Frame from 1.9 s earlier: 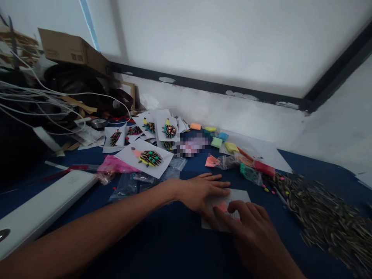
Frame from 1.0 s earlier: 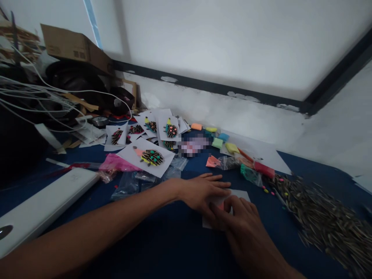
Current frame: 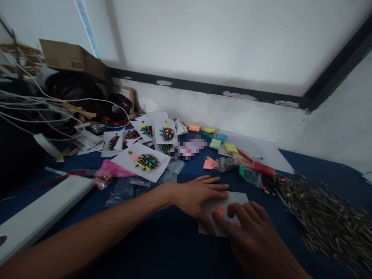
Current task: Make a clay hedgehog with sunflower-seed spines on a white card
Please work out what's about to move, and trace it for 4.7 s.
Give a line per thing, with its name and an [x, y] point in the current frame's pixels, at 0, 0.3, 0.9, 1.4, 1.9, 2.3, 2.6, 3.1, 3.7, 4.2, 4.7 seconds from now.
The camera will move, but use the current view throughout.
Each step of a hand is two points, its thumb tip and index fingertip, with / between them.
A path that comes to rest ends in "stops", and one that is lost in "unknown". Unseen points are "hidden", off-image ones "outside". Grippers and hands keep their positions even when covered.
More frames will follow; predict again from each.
right hand: [238, 225]/[213, 215] [241, 232]/[218, 221] [241, 232]/[218, 218] [244, 231]/[220, 216] [241, 236]/[219, 220] [240, 235]/[218, 222] [242, 232]/[219, 216] [238, 227]/[217, 213] [235, 229]/[214, 215] [230, 230]/[211, 221] [228, 223]/[210, 212]

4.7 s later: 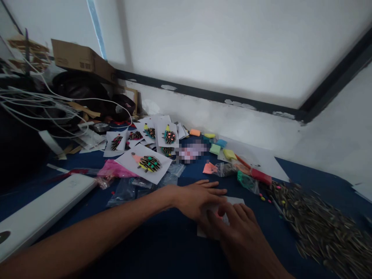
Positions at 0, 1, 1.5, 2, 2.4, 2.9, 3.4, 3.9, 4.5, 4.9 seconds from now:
right hand: [226, 227]/[208, 216] [235, 233]/[213, 221] [245, 234]/[220, 218] [242, 235]/[220, 217] [235, 228]/[217, 216] [233, 227]/[214, 215] [242, 227]/[219, 215] [240, 240]/[220, 221] [237, 242]/[217, 222] [239, 239]/[219, 221]

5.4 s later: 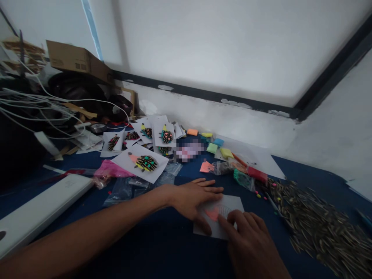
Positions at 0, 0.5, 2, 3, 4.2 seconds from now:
right hand: [234, 235]/[215, 219] [232, 228]/[217, 218] [233, 232]/[212, 215] [233, 229]/[213, 213] [234, 245]/[209, 227]

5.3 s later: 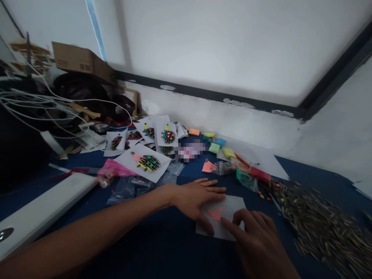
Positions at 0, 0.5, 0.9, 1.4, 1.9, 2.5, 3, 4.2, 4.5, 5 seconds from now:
left hand: [215, 234]/[230, 196] [215, 233]/[231, 197] [213, 236]/[230, 197] [212, 235]/[232, 198] [212, 237]/[230, 197] [220, 202]/[225, 186] [209, 199]/[208, 196] [213, 189]/[217, 187] [217, 202]/[226, 198] [212, 233]/[228, 202]
right hand: [244, 233]/[218, 217] [234, 235]/[216, 220] [237, 232]/[217, 214] [217, 225]/[216, 209] [218, 232]/[214, 211] [250, 212]/[239, 199] [245, 209]/[241, 204] [242, 220]/[235, 224] [238, 217]/[220, 205] [223, 216]/[212, 206]

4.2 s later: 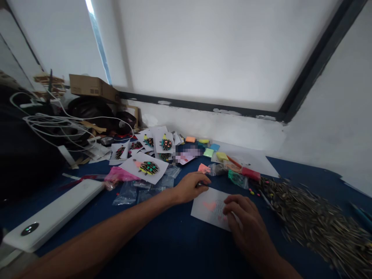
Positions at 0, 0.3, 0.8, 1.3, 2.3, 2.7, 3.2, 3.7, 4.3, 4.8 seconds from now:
left hand: [206, 188]/[210, 186] [209, 197]/[217, 193] [206, 225]/[219, 197] [206, 225]/[218, 200] [205, 226]/[219, 200] [205, 225]/[216, 194] stops
right hand: [230, 211]/[225, 215] [228, 210]/[211, 200] [214, 209]/[205, 202] [212, 211]/[203, 202] [213, 211]/[206, 201] [228, 210]/[218, 201] [217, 216]/[209, 206] [212, 211]/[205, 203] stops

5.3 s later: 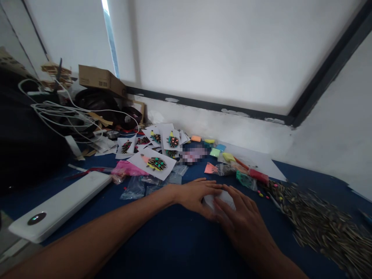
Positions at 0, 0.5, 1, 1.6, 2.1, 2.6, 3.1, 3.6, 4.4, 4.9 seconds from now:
small clear bag of salmon-pink clay: [212, 168] [212, 168] [212, 168] [212, 168] [212, 168] [212, 168] [216, 171] [223, 175] [236, 201] [237, 197]
left hand: [217, 224]/[226, 195] [216, 226]/[224, 192] [217, 225]/[224, 189] [213, 193]/[220, 195] [214, 191]/[220, 194] [216, 189]/[223, 191] [212, 174]/[214, 175] [229, 177]/[226, 177] [249, 203]/[238, 203] [239, 193]/[231, 191]
right hand: [219, 212]/[214, 201] [230, 204]/[224, 193] [245, 204]/[240, 205] [249, 209]/[237, 201] [248, 210]/[236, 202] [244, 207]/[236, 204] [247, 207]/[237, 203] [245, 207]/[237, 204] [253, 198]/[246, 207] [255, 196]/[253, 208]

